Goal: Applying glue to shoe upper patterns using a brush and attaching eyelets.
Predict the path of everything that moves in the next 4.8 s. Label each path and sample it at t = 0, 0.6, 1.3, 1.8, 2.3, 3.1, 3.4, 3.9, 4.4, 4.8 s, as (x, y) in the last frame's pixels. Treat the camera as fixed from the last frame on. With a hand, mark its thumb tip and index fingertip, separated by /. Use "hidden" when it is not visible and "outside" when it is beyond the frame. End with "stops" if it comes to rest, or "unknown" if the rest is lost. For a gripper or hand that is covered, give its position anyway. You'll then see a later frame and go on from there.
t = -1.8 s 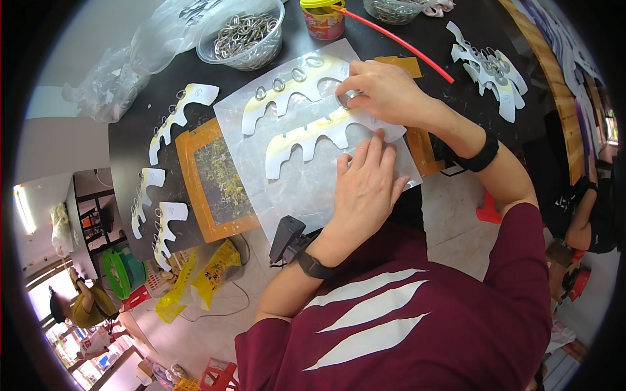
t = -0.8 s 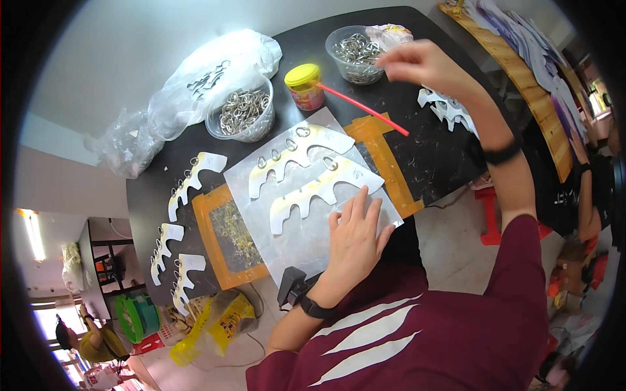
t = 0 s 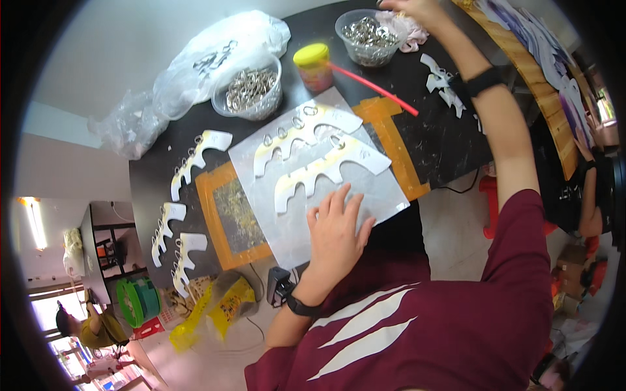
oval metal eyelet: hidden hidden hidden hidden hidden hidden hidden (274, 157) (312, 162) (309, 162)
right hand: (392, 6)/(393, 2) (330, 153)/(325, 149) (322, 144)/(320, 144) (334, 157)/(326, 146) (334, 158)/(327, 148) (256, 87)/(252, 81) (259, 78)/(259, 72) (273, 149)/(272, 143) (310, 155)/(310, 151) (315, 160)/(311, 154)

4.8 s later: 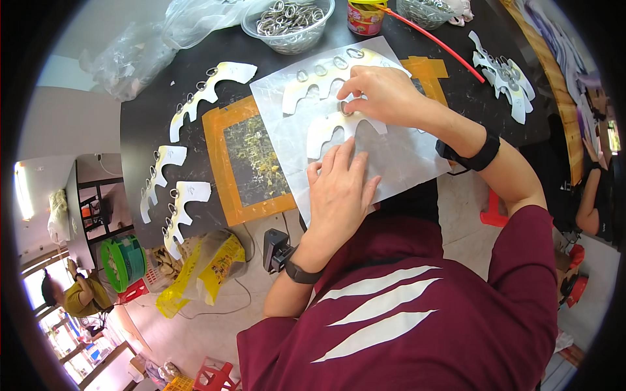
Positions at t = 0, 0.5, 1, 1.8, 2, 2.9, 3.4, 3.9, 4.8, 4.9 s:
oval metal eyelet: hidden hidden hidden (291, 50) (304, 79) (328, 113) stops
left hand: (373, 181)/(364, 155) (374, 181)/(366, 155) (376, 182)/(367, 157) (375, 183)/(367, 158) (358, 183)/(349, 157) (348, 179)/(335, 156) (347, 180)/(335, 155) (347, 179)/(334, 154) (278, 154)/(276, 143) (281, 151)/(279, 141)
right hand: (350, 106)/(345, 100) (343, 79)/(341, 69) (303, 12)/(299, 11) (298, 51)/(278, 50) (320, 85)/(310, 83) (327, 105)/(321, 106) (333, 117)/(331, 107) (331, 116)/(332, 109) (422, 101)/(416, 95) (419, 100)/(413, 95)

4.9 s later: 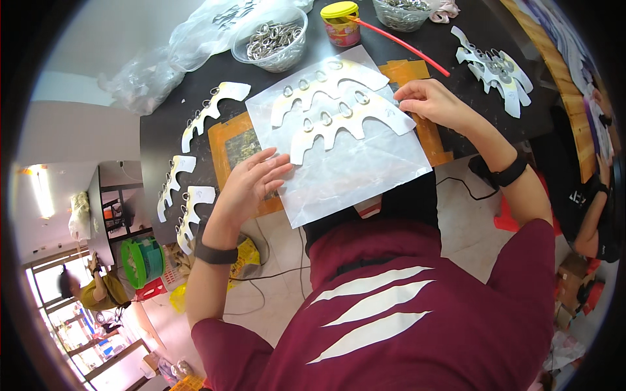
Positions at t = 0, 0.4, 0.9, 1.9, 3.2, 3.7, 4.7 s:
white shoe upper piece with four eyelets: (171, 181) (171, 181) (171, 181) (173, 184) (179, 176) (164, 174) (230, 162)
left hand: (270, 159)/(273, 150) (281, 153)/(285, 146) (251, 210)/(255, 196) (178, 170)/(180, 174) (159, 197)/(164, 197) (137, 191)/(143, 183) (149, 190)/(180, 130)
right hand: (401, 103)/(396, 98) (395, 103)/(390, 102) (424, 107)/(412, 99) (408, 136)/(390, 122) (223, 159)/(214, 151) (229, 149)/(221, 142) (332, 195)/(307, 174)

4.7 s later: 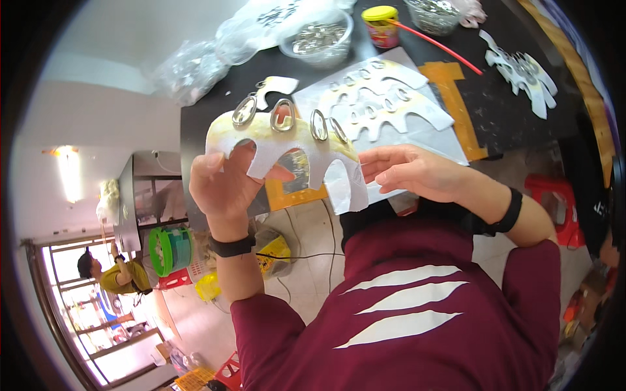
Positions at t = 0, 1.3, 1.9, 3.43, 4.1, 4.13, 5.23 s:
white shoe upper piece with four eyelets: (289, 140) (436, 163) (452, 142) (462, 143) (459, 162) (457, 162) (436, 138)
left hand: (203, 161)/(241, 108) (387, 201)/(385, 173) (433, 195)/(441, 196) (426, 161)/(446, 165) (431, 134)/(443, 146) (430, 134)/(442, 146) (424, 121)/(427, 126)
right hand: (379, 181)/(354, 163) (477, 133)/(465, 115) (478, 94)/(467, 81) (460, 182)/(459, 184) (450, 214)/(454, 211) (448, 214)/(452, 211) (469, 116)/(456, 104)

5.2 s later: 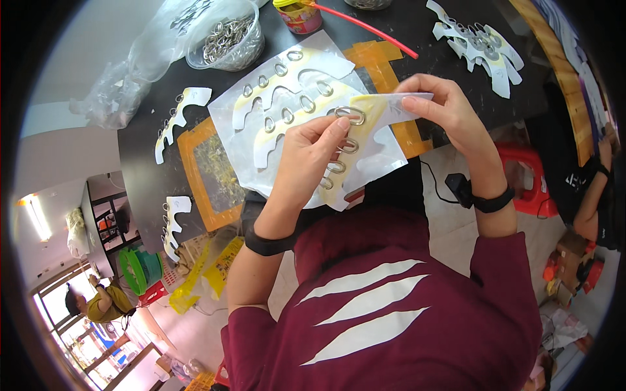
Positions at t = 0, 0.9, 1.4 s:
left hand: (346, 120)/(355, 122) (337, 122)/(363, 116) (337, 109)/(335, 92)
right hand: (406, 106)/(391, 90) (382, 107)/(371, 102) (380, 101)/(370, 98)

